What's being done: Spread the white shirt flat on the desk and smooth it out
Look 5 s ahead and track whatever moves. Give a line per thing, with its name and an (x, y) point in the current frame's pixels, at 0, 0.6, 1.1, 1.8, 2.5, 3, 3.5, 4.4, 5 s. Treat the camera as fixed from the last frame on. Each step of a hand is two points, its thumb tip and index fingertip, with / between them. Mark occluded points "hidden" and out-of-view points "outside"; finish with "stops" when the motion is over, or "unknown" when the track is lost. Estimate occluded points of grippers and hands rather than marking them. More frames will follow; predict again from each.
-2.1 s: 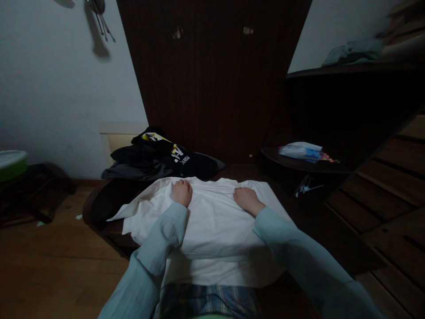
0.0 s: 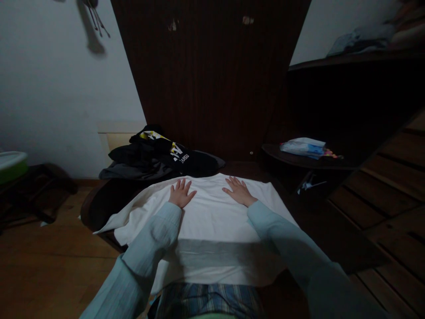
white shirt: (210, 226) (211, 226) (218, 226) stops
right hand: (223, 188)/(226, 180) (238, 186)/(240, 179) (239, 185)/(240, 179) (239, 186)/(240, 179) (253, 186)/(257, 178) (278, 199)/(273, 205) unknown

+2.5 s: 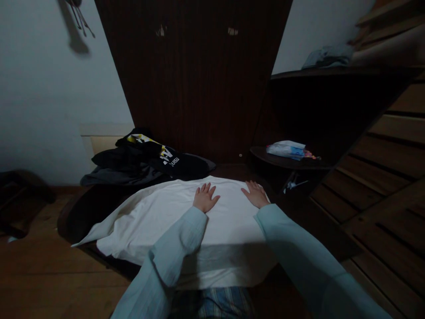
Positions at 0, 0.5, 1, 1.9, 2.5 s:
right hand: (242, 187)/(246, 180) (265, 199)/(261, 204) unknown

